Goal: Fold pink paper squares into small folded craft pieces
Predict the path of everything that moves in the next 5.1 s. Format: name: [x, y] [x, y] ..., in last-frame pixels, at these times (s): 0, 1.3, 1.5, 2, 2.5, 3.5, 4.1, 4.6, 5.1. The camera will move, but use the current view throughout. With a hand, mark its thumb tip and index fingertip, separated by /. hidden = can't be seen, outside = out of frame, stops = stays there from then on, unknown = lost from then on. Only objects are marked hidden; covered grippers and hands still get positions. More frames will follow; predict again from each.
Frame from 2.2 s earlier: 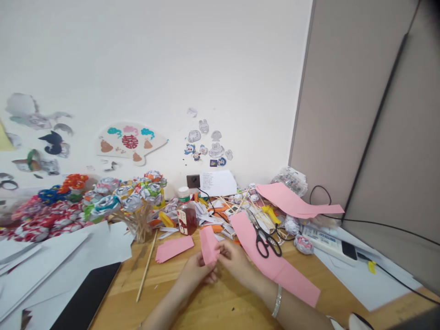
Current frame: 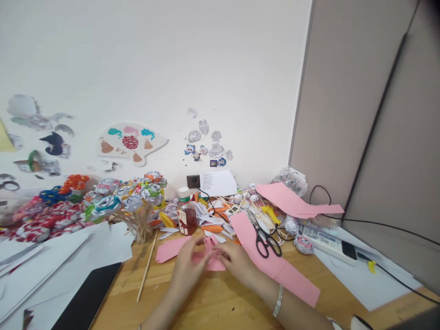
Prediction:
pink folded paper piece: [210, 261] [217, 275] [218, 274] [220, 277] [223, 275] [223, 277] [219, 270] [214, 248] [212, 263]
left hand: [209, 250]/[206, 239] [214, 252]/[215, 257] [213, 250]/[213, 257] [213, 250]/[212, 260] [216, 254]/[211, 266] [216, 256]/[212, 270] [213, 253]/[208, 263] [205, 245]/[201, 259] unknown
right hand: [219, 256]/[212, 253] [219, 255]/[210, 252] [218, 254]/[210, 254] [216, 256]/[215, 254] [215, 253]/[216, 254] [219, 257]/[222, 263] [218, 253]/[222, 262] [219, 246]/[219, 245] [217, 254]/[218, 259]

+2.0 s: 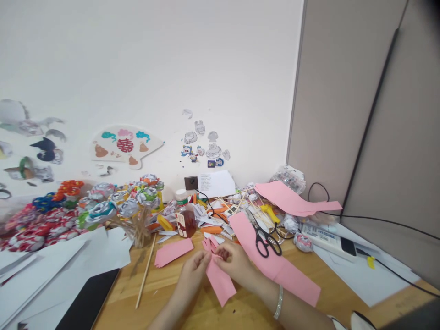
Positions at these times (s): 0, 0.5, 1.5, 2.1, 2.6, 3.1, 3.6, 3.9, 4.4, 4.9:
pink folded paper piece: [220, 280] [224, 277] [223, 280] [220, 272] [213, 250] [212, 265] [211, 265] [211, 267] [210, 269] [209, 271]
left hand: [212, 253]/[212, 263] [216, 257]/[211, 269] [215, 259]/[212, 273] [213, 255]/[208, 266] [204, 248]/[201, 262] unknown
right hand: [216, 258]/[215, 256] [215, 255]/[216, 256] [218, 259]/[222, 265] [218, 255]/[222, 264] [219, 248]/[219, 247] [217, 256]/[218, 261] [217, 250]/[214, 254] [215, 255]/[214, 254] [213, 258]/[214, 257] [213, 260]/[216, 259]

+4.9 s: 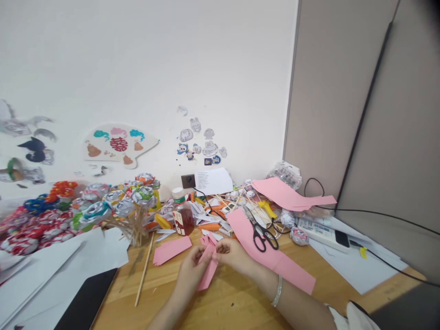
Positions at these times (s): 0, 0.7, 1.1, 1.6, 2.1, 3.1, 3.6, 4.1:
right hand: [211, 256]/[214, 255] [214, 251]/[215, 253] [214, 251]/[216, 254] [215, 251]/[218, 257] [214, 258]/[221, 264] [215, 253]/[216, 259] stops

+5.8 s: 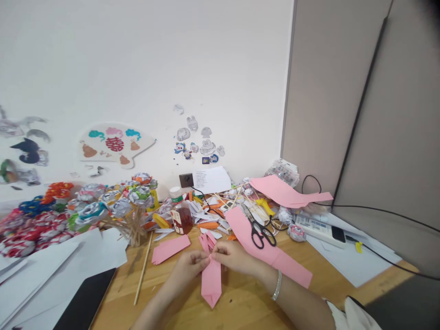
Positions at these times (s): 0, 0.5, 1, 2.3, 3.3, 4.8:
pink folded paper piece: [211, 280] [211, 282] [210, 281] [211, 279] [214, 276] [210, 247]
left hand: [216, 258]/[212, 267] [217, 262]/[214, 270] [217, 259]/[212, 268] [215, 260]/[205, 272] [215, 256]/[213, 269] [201, 244]/[202, 241]
right hand: [213, 256]/[215, 261] [215, 255]/[216, 260] [215, 256]/[217, 260] [215, 258]/[223, 262] [212, 255]/[222, 263] [218, 240]/[215, 237]

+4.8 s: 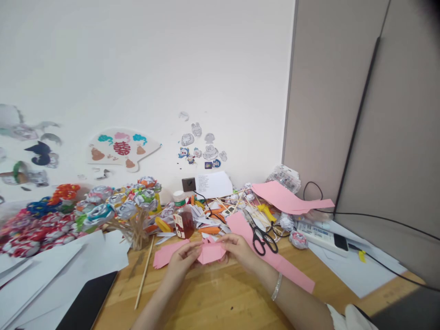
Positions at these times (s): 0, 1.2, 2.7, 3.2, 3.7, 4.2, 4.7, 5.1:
pink folded paper piece: [212, 252] [213, 262] [215, 264] [215, 268] [214, 266] [213, 267] [212, 270] [211, 271]
left hand: [203, 249]/[204, 246] [213, 256]/[210, 263] [213, 257]/[208, 263] [213, 261]/[211, 269] [211, 260]/[208, 270] [212, 260]/[204, 271] [214, 262]/[210, 273] [215, 261]/[207, 274]
right hand: [220, 245]/[216, 242] [217, 253]/[215, 253] [216, 256]/[216, 257] [214, 261]/[214, 263] [216, 259]/[217, 264] [219, 257]/[219, 262] [217, 260]/[216, 262] [217, 262]/[214, 263]

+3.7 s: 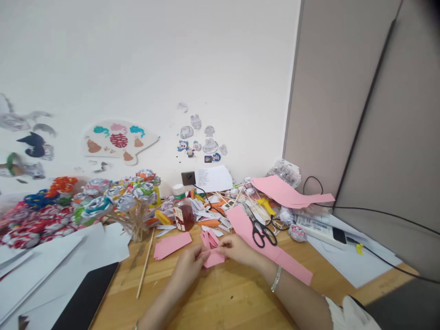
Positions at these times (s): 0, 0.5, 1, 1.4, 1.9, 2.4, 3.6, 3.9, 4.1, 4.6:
pink folded paper piece: [213, 258] [213, 258] [211, 262] [210, 263] [210, 264] [210, 264] [211, 259] [210, 247] [212, 257] [213, 268]
left hand: [210, 252]/[208, 262] [211, 252]/[204, 263] [214, 254]/[209, 264] [214, 253]/[207, 265] [215, 255]/[211, 265] [214, 256]/[210, 266] [211, 254]/[203, 268] [209, 246]/[206, 259] [213, 249]/[212, 262] [211, 247]/[208, 249]
right hand: [215, 251]/[216, 256] [218, 249]/[218, 254] [217, 252]/[215, 254] [216, 253]/[213, 255] [215, 255]/[213, 257] [214, 254]/[213, 258] [218, 249]/[220, 253] [221, 239]/[219, 247] [218, 245]/[218, 250] [213, 254]/[213, 248]

